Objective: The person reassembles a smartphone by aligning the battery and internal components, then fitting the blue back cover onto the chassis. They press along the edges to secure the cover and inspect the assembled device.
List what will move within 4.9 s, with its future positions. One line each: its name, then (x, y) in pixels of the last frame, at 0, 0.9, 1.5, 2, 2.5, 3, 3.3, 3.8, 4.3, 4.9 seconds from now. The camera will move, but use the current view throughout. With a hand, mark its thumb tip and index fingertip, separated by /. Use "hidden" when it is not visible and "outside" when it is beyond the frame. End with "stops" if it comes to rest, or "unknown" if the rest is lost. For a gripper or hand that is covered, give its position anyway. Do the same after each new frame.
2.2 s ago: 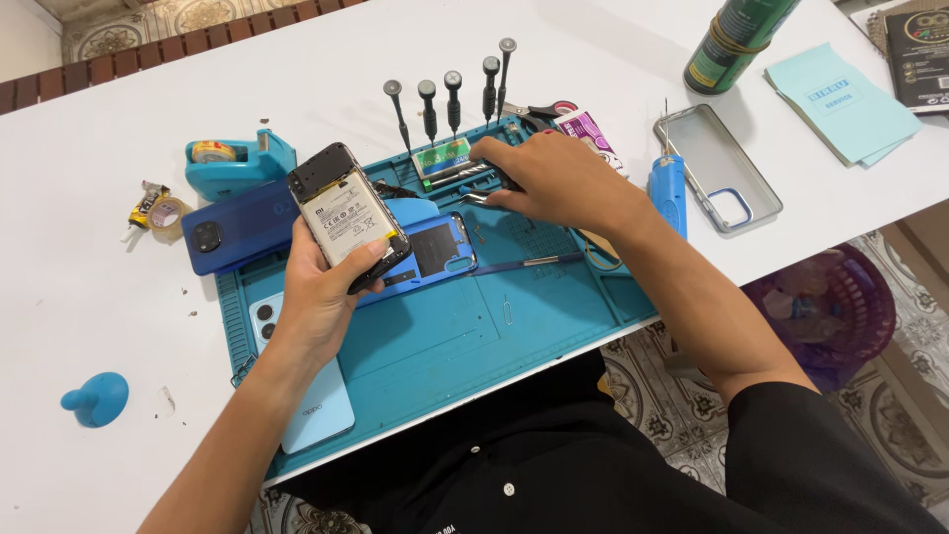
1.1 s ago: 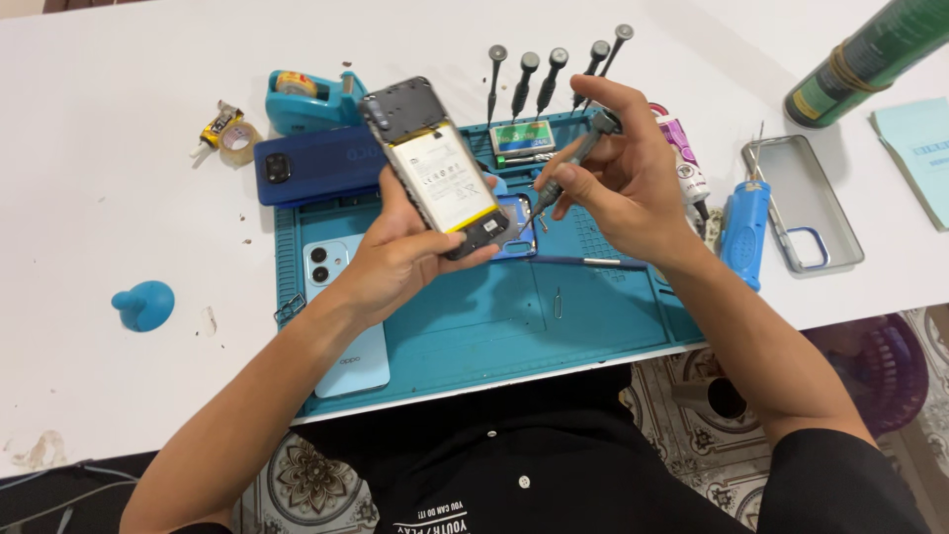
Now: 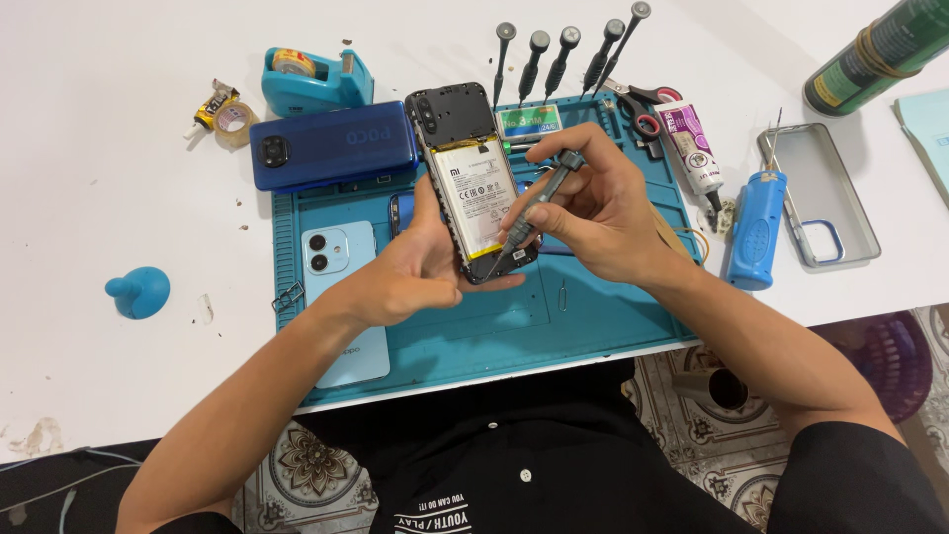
opened smartphone with exposed battery: (472, 182) (475, 189) (474, 188) (468, 200) (479, 214) (480, 217) (481, 217) (463, 202) (433, 169) (443, 169)
gray precision screwdriver: (535, 208) (524, 211) (559, 175) (565, 158) (551, 171) (548, 174) (548, 175) (550, 188) (534, 247) (527, 231)
left hand: (450, 292)/(449, 144) (462, 291)/(460, 156) (462, 217)/(459, 162) (452, 184)/(488, 185) (479, 211)/(487, 237) (478, 212)/(484, 242) (477, 212)/(483, 241) (449, 181)/(445, 120) (424, 171)/(422, 145) (460, 199)/(427, 138)
right hand: (532, 208)/(535, 160) (517, 220)/(520, 170) (555, 171)/(571, 121) (567, 146)/(584, 105) (547, 165)/(564, 124) (543, 169)/(563, 127) (542, 171)/(562, 129) (540, 195)/(585, 129) (521, 277)/(570, 209) (509, 254)/(544, 186)

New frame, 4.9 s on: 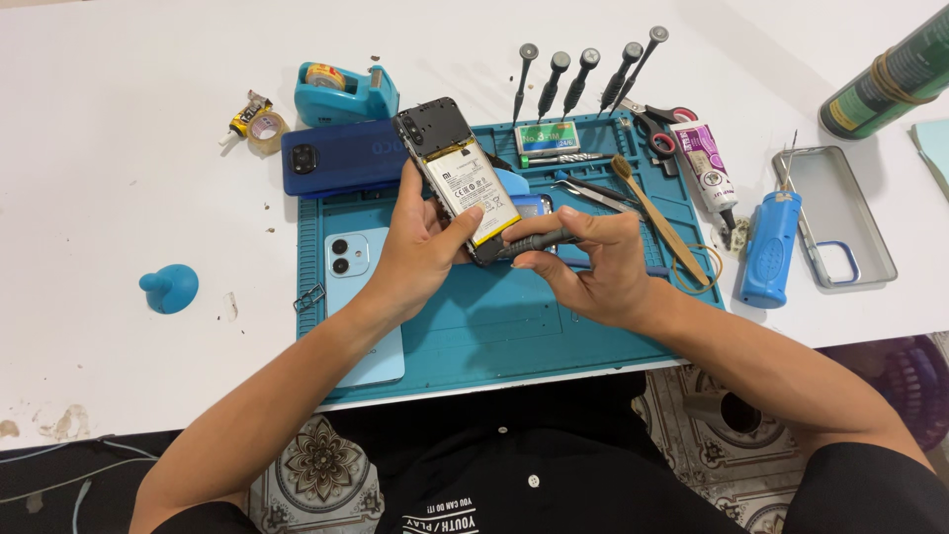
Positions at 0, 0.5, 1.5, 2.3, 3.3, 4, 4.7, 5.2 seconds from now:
opened smartphone with exposed battery: (461, 181) (457, 185) (437, 186) (422, 192) (420, 200) (412, 195) (399, 199) (400, 199)
gray precision screwdriver: (541, 242) (533, 246) (510, 320) (517, 250) (499, 281) (507, 279) (491, 288) (490, 287)
left hand: (476, 210)/(446, 151) (475, 213)/(446, 154) (430, 177)/(451, 157) (449, 212)/(442, 147) (448, 235)/(440, 157) (443, 226)/(430, 149) (429, 249)/(422, 155) (429, 248)/(422, 151)
right hand: (522, 265)/(560, 198) (510, 270)/(534, 210) (523, 310)/(491, 297) (512, 268)/(510, 256) (492, 291)/(496, 271) (504, 302)/(488, 249) (477, 292)/(492, 283) (479, 313)/(487, 282)

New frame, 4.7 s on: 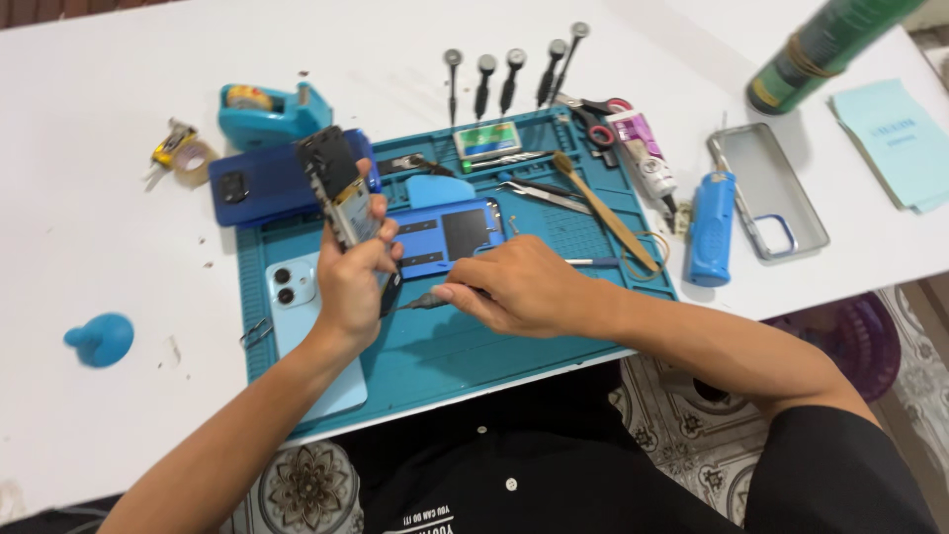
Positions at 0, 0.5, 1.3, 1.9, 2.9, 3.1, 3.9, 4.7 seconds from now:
opened smartphone with exposed battery: (348, 215) (350, 216) (367, 218) (350, 222) (412, 240) (427, 247) (445, 244) (441, 212)
gray precision screwdriver: (452, 297) (451, 295) (472, 278) (577, 107) (549, 178) (547, 181) (548, 187) (567, 181)
left hand: (386, 263)/(368, 168) (386, 262)/(367, 164) (399, 265)/(388, 169) (375, 265)/(376, 172) (406, 281)/(454, 210) (412, 291)/(469, 222) (429, 287)/(489, 220) (445, 242)/(474, 197)
right hand: (439, 302)/(452, 291) (442, 323)/(448, 291) (469, 297)/(479, 280) (570, 161)/(602, 163) (524, 145)/(571, 172) (516, 152)/(559, 181) (528, 150)/(564, 172) (545, 153)/(575, 170)

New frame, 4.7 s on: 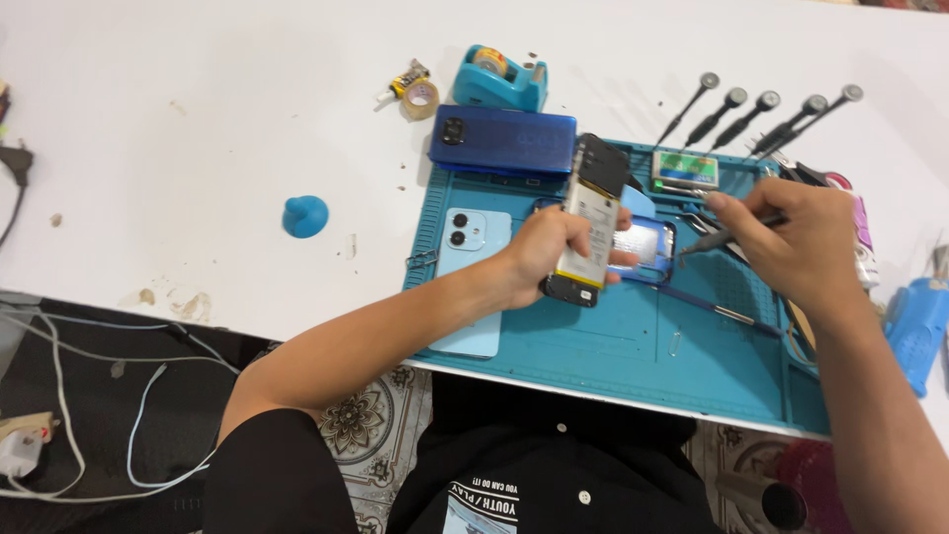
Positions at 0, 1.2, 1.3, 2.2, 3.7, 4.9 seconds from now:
opened smartphone with exposed battery: (589, 220) (536, 211) (535, 206) (560, 211) (548, 208) (539, 195)
gray precision screwdriver: (727, 236) (656, 268) (664, 254) (616, 286) (614, 260) (645, 205)
left hand: (584, 248)/(623, 217) (530, 231)/(576, 196) (531, 225)/(578, 184) (549, 261)/(611, 192) (551, 227)/(598, 189) (550, 209)/(586, 163)
right hand: (716, 201)/(740, 229) (632, 272)/(657, 267) (638, 268)/(660, 266) (615, 304)/(598, 285) (614, 256)/(599, 261) (653, 200)/(643, 212)

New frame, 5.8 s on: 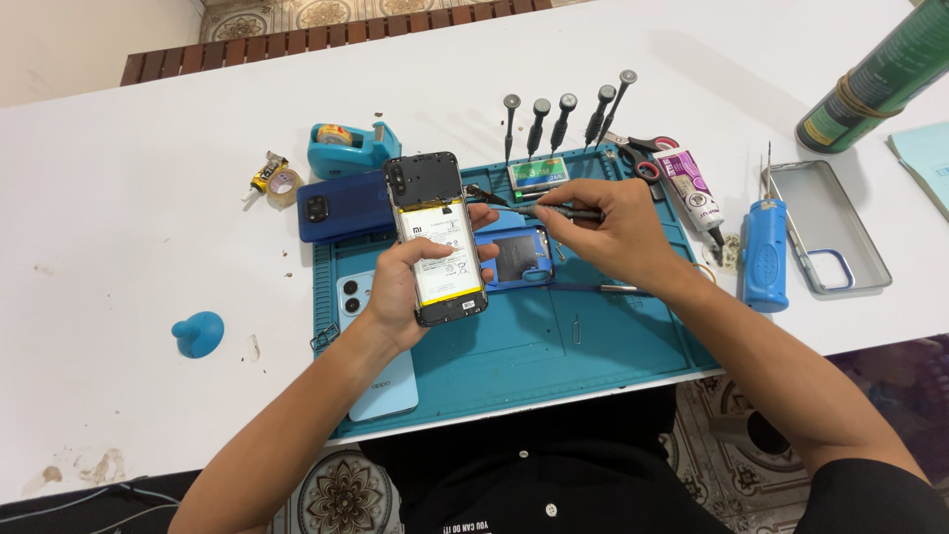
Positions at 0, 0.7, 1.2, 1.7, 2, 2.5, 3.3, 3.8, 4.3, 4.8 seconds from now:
gray precision screwdriver: (558, 212) (559, 216) (552, 214) (505, 292) (504, 295) (506, 295) (509, 305) stops
left hand: (441, 249)/(479, 209) (447, 251)/(483, 213) (446, 250)/(476, 205) (434, 246)/(454, 200) (440, 260)/(456, 206) (449, 260)/(455, 207) (451, 265)/(455, 207) (455, 263)/(458, 208) (458, 269)/(464, 212) (456, 268)/(465, 212)
right hand: (543, 215)/(541, 208) (543, 221)/(543, 216) (541, 220)/(541, 213) (508, 307)/(490, 286) (505, 312)/(487, 286) (506, 314)/(486, 290) (504, 329)/(504, 295) (510, 338)/(500, 284) (504, 319)/(506, 301) (500, 329)/(506, 299)

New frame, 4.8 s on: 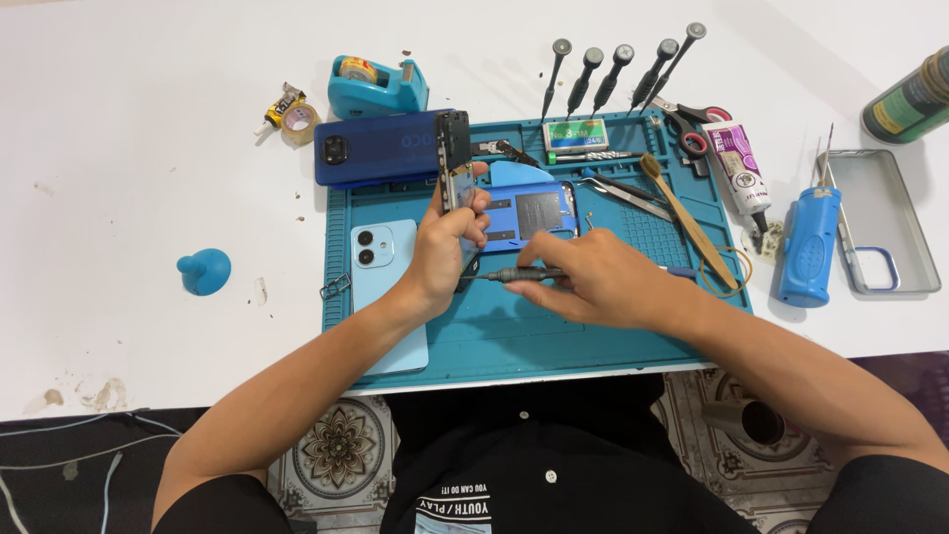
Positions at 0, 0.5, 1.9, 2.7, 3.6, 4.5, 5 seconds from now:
opened smartphone with exposed battery: (458, 197) (461, 197) (418, 161) (410, 160) (452, 184) stops
gray precision screwdriver: (529, 274) (529, 274) (572, 199) (578, 193) (583, 177) stops
left hand: (472, 228)/(487, 170) (473, 225)/(487, 170) (403, 189)/(462, 112) (404, 197)/(456, 114) (444, 228)/(508, 148) stops
right hand: (512, 296)/(522, 266) (524, 296)/(518, 257) (553, 213)/(558, 193) (562, 204)/(564, 188) (577, 180)/(578, 165) (565, 187)/(568, 167) (567, 186)/(570, 167)

